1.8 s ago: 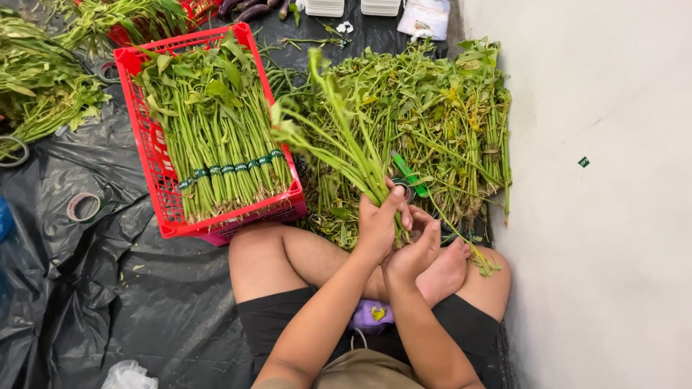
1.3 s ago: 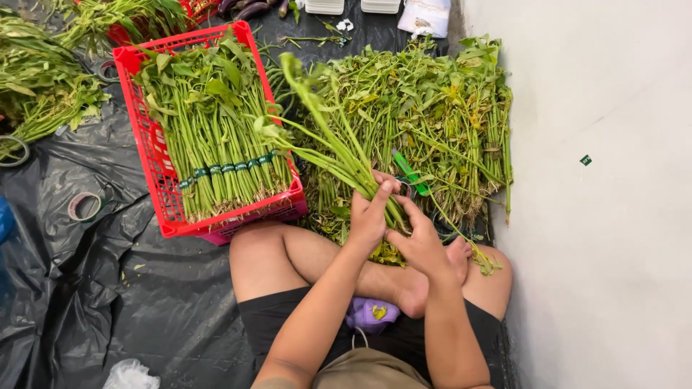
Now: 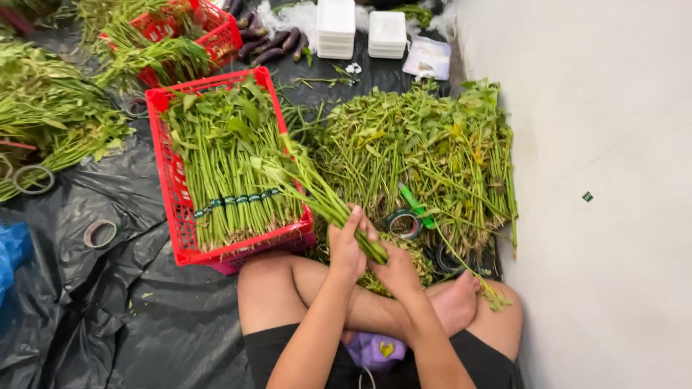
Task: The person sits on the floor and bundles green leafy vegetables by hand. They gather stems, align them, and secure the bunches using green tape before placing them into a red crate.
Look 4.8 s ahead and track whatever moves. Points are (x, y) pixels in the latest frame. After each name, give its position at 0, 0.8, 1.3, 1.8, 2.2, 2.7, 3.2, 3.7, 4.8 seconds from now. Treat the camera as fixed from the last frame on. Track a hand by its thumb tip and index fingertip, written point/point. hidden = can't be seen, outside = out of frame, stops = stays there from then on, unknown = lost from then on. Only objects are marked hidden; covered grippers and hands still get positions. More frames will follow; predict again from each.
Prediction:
bunch of leafy green stems with roots: (327, 203) (322, 212) (330, 213) (322, 222) (317, 226) (314, 236) (379, 182) (348, 205) (368, 247)
left hand: (358, 208)/(355, 211) (359, 219)/(353, 222) (360, 220)/(363, 223) (317, 204)/(330, 215) (297, 194)/(303, 200) (262, 210)/(264, 207) (303, 241)/(283, 227) (392, 250)/(404, 224) (389, 244)/(392, 246)
right hand: (369, 259)/(370, 253) (364, 266)/(366, 252) (371, 269)/(373, 254) (366, 275)/(372, 275) (369, 273)/(376, 278) (371, 260)/(383, 272) (403, 225)/(408, 244) (393, 252)/(409, 237) (393, 239)/(398, 249)

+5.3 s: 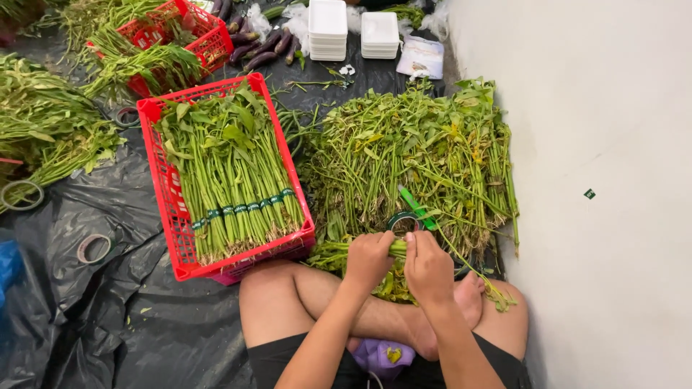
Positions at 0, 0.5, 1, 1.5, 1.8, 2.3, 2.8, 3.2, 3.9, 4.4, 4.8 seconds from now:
bunch of leafy green stems with roots: (362, 253) (362, 251) (353, 251) (353, 248) (357, 249) (337, 233) (336, 230) (348, 231) (364, 255) (376, 255) (386, 253)
roll of green printed tape: (404, 225) (404, 225) (404, 225) (404, 225) (404, 225) (404, 225) (395, 230) (396, 231) (408, 237) (421, 248) (432, 245)
left hand: (391, 246)/(388, 245) (385, 242)/(385, 239) (380, 238)/(380, 234) (381, 245)/(379, 235) (380, 251)/(374, 241) (361, 221)/(354, 227) (352, 220)/(348, 233) (364, 217)/(357, 237) (389, 236)/(382, 216) (395, 240)/(398, 229) (407, 237)/(401, 236)
right hand: (410, 234)/(407, 243) (404, 238)/(407, 222) (401, 247)/(396, 234) (398, 249)/(401, 236) (409, 251)/(405, 236) (433, 242)/(445, 219) (399, 231)/(402, 216) (399, 226)/(407, 222) (407, 230)/(422, 221) (388, 238)/(407, 234) (415, 227)/(422, 234)

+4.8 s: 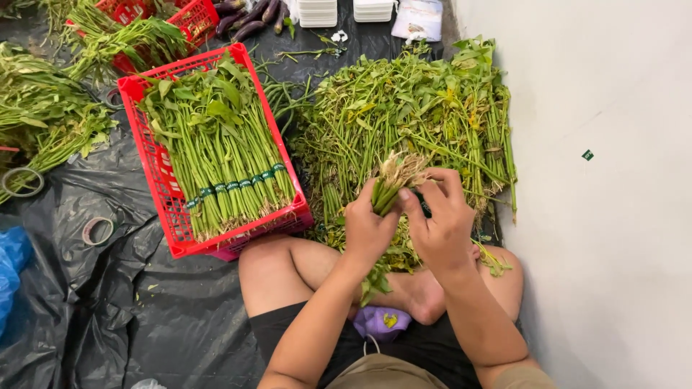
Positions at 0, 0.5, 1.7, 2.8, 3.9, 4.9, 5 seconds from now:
bunch of leafy green stems with roots: (378, 216) (378, 212) (359, 216) (355, 230) (363, 253) (358, 244) (360, 245)
roll of green printed tape: (419, 202) (425, 207) (394, 204) (391, 225) (396, 221) (409, 242) (407, 239)
left hand: (400, 198)/(393, 198) (399, 197)/(394, 199) (370, 189)/(369, 207) (374, 215)/(371, 224) (390, 208)/(377, 233) (385, 214)/(379, 229) (384, 215)/(376, 230)
right hand: (404, 186)/(412, 194) (414, 198)/(417, 190) (417, 225)/(420, 192) (404, 241)/(409, 212) (414, 249)/(422, 207) (430, 248)/(432, 213) (426, 252)/(429, 214)

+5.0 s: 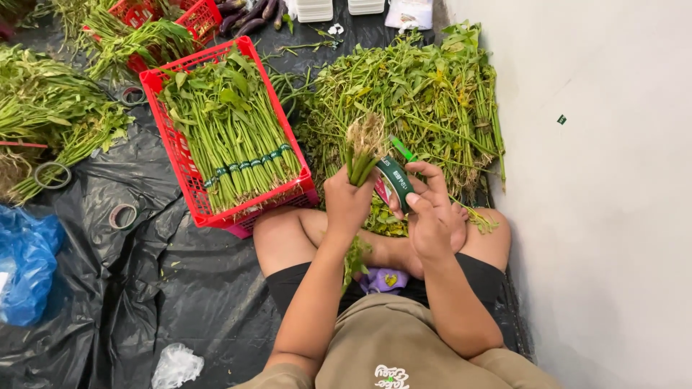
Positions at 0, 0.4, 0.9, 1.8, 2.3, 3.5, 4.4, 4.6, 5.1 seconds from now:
bunch of leafy green stems with roots: (356, 197) (356, 205) (357, 208) (374, 214) (373, 216) (365, 223) stops
roll of green printed tape: (394, 184) (384, 180) (382, 187) (427, 176) (397, 182) (385, 196) (387, 192) stops
left hand: (375, 170)/(369, 183) (375, 171)/(367, 193) (381, 178)/(373, 201) (398, 210)/(396, 192) (399, 219)/(397, 211) (393, 231)/(388, 222) (394, 228)/(392, 217) (392, 227)/(391, 217) (389, 226)/(387, 221)
right hand: (410, 196)/(412, 165) (400, 210)/(408, 170) (399, 225)/(409, 188) (435, 152)/(438, 147) (389, 166)/(398, 153) (385, 188)/(385, 185) (383, 184)/(383, 181) (385, 182)/(386, 179) (389, 188)/(384, 178)

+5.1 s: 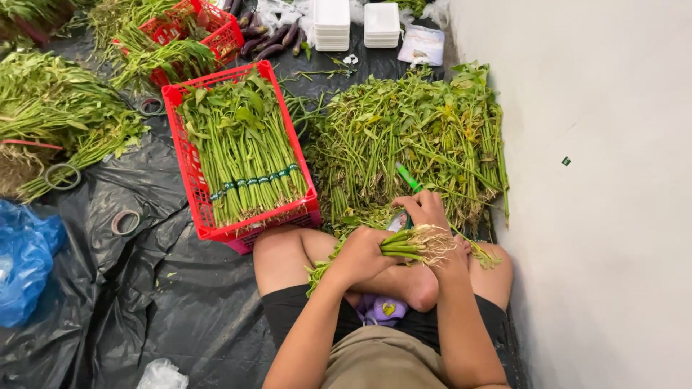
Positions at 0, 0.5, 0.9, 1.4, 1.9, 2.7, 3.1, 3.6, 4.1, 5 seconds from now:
bunch of leafy green stems with roots: (375, 249) (377, 247) (378, 248) (376, 246) (376, 246) (364, 253) (362, 256) (363, 255) (366, 249) (386, 252)
left hand: (398, 258)/(397, 252) (401, 257)/(398, 250) (407, 262)/(401, 252) (404, 259)/(402, 247) (404, 257)/(404, 243) (381, 267)/(386, 255) (384, 266)/(390, 254) (387, 266)/(394, 247) (389, 257)/(388, 246) (413, 257)/(396, 255)
right hand: (399, 219)/(395, 209) (401, 211)/(397, 202) (400, 215)/(398, 206) (402, 218)/(403, 209) (398, 220)/(398, 201) (415, 226)/(407, 204) (412, 219)/(400, 200) (411, 216)/(404, 207) (405, 205)/(393, 194) (394, 185)/(389, 179)

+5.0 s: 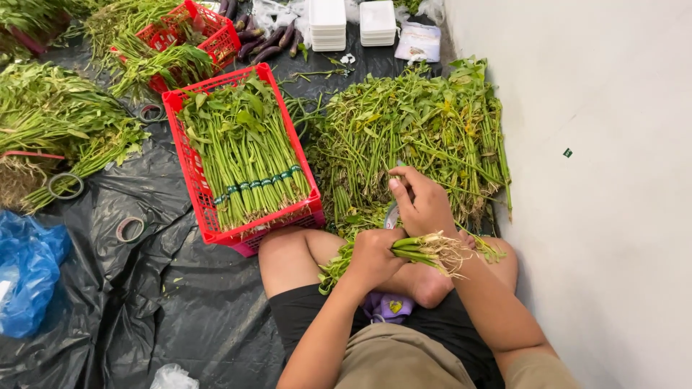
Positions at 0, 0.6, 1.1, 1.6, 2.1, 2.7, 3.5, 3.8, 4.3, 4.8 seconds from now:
bunch of leafy green stems with roots: (387, 250) (383, 249) (385, 252) (383, 249) (385, 251) (383, 249) (373, 243) (381, 252) stops
roll of green printed tape: (397, 218) (392, 218) (392, 221) (390, 218) (392, 222) (397, 218) (390, 205) (391, 208) stops
left hand: (415, 253)/(398, 252) (410, 253)/(393, 253) (406, 255)/(393, 256) (406, 255)/(393, 252) (405, 257)/(395, 256) (403, 258)/(397, 249) (392, 234)/(396, 230) (392, 233)/(400, 231) (387, 235)/(401, 231) (389, 240)/(390, 240)
right hand: (393, 182)/(388, 176) (386, 187)/(388, 179) (388, 191)/(389, 185) (393, 188)/(397, 198) (394, 193)/(401, 203) (399, 193)/(405, 199) (418, 197)/(403, 175) (417, 197)/(408, 178) (410, 188)/(396, 187) (414, 189)/(400, 174)

